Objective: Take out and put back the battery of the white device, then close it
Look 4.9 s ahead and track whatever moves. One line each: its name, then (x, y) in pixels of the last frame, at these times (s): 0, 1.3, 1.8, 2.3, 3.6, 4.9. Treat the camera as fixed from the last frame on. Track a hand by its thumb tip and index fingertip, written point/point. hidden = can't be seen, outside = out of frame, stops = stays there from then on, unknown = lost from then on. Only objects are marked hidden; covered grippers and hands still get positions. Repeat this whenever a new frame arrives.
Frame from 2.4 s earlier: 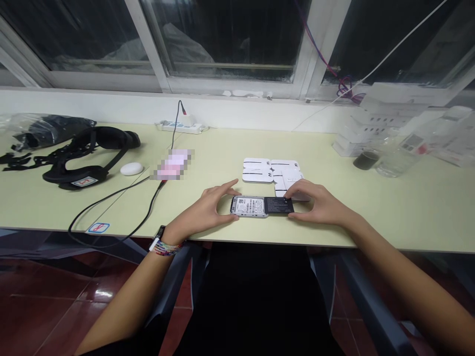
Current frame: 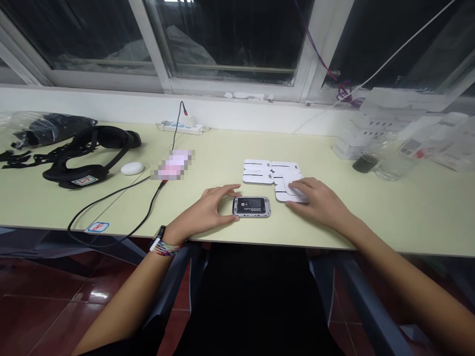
white back cover: (294, 187) (252, 206) (252, 206) (252, 206) (254, 207) hidden
left hand: (239, 216)/(242, 186) (239, 218)/(245, 195) (241, 217)/(246, 198) (241, 217)/(247, 200) (240, 220)/(248, 198) (243, 239)/(263, 201)
right hand: (289, 201)/(288, 188) (268, 214)/(264, 208) (267, 217)/(263, 207) (268, 217)/(264, 209) (267, 224)/(259, 201) (258, 235)/(252, 201)

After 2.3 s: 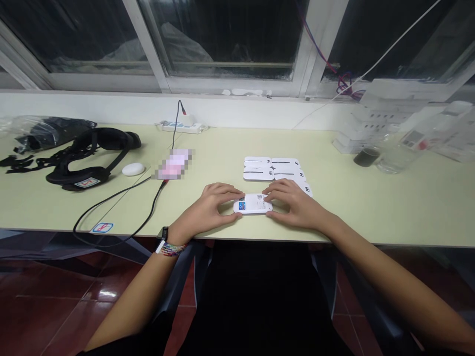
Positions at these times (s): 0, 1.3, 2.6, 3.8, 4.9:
white pocket device with black stripe: (253, 206) (253, 206) (255, 206) (251, 201) (255, 174)
left hand: (243, 214)/(248, 197) (241, 217)/(248, 195) (245, 236)/(264, 198) (250, 212)/(262, 196) (270, 161)/(270, 151)
right hand: (269, 213)/(265, 206) (268, 221)/(259, 198) (259, 232)/(252, 198) (275, 182)/(266, 177) (280, 174)/(278, 162)

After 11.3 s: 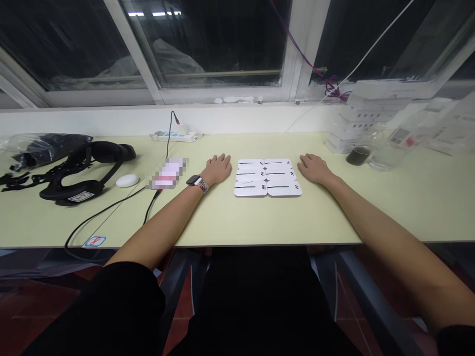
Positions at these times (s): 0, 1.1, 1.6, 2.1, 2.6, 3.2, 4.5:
white pocket device with black stripe: (284, 190) (284, 190) (284, 190) (284, 190) (288, 204) (275, 223) (260, 216)
white back cover: hidden hidden hidden hidden hidden (275, 222) (259, 215)
left hand: (230, 164)/(230, 157) (230, 163)/(230, 157) (230, 163)/(230, 156) (226, 173)/(227, 165) (219, 196)/(219, 189) (270, 239)/(280, 198) (257, 227)/(269, 195)
right hand: (299, 163)/(299, 161) (299, 162)/(299, 163) (297, 164)/(299, 165) (295, 181)/(291, 164) (292, 214)/(284, 199) (275, 204)/(283, 218) (275, 217)/(271, 220)

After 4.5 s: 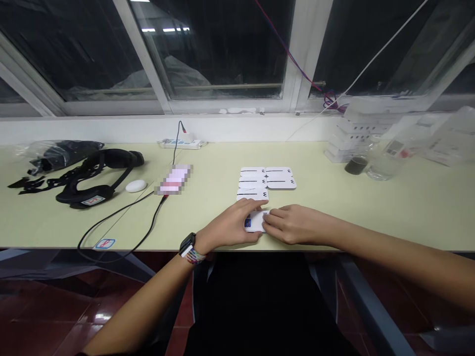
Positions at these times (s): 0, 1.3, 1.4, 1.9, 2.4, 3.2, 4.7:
white back cover: (260, 221) (260, 220) (260, 219) (300, 203) (313, 193) (309, 193) (309, 193)
black battery: hidden hidden hidden (260, 220) (259, 221) (249, 223) (256, 223)
left hand: (258, 232)/(270, 202) (258, 234)/(269, 201) (258, 234)/(269, 201) (260, 234)/(267, 196) (249, 233)/(257, 198) (251, 233)/(251, 193) (251, 233)/(253, 198)
right hand: (275, 223)/(272, 226) (272, 232)/(267, 217) (273, 230)/(267, 216) (315, 203)/(315, 212) (325, 199)/(322, 188) (252, 226)/(253, 225) (247, 226)/(253, 224)

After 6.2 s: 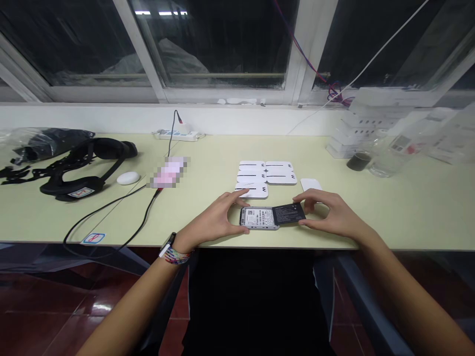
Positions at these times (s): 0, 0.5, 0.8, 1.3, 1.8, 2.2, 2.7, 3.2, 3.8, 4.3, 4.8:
black battery: (289, 214) (289, 215) (290, 215) (290, 216) (290, 216) (290, 216) (289, 212) (274, 209) (259, 216) stops
right hand: (299, 220)/(295, 204) (299, 224)/(294, 206) (300, 224)/(293, 205) (300, 224)/(294, 206) (301, 224)/(295, 207) (301, 224)/(295, 207) (299, 218)/(295, 202) (280, 215)/(270, 193) (256, 223)/(246, 204) (283, 221)/(281, 225) (324, 195)/(320, 186)

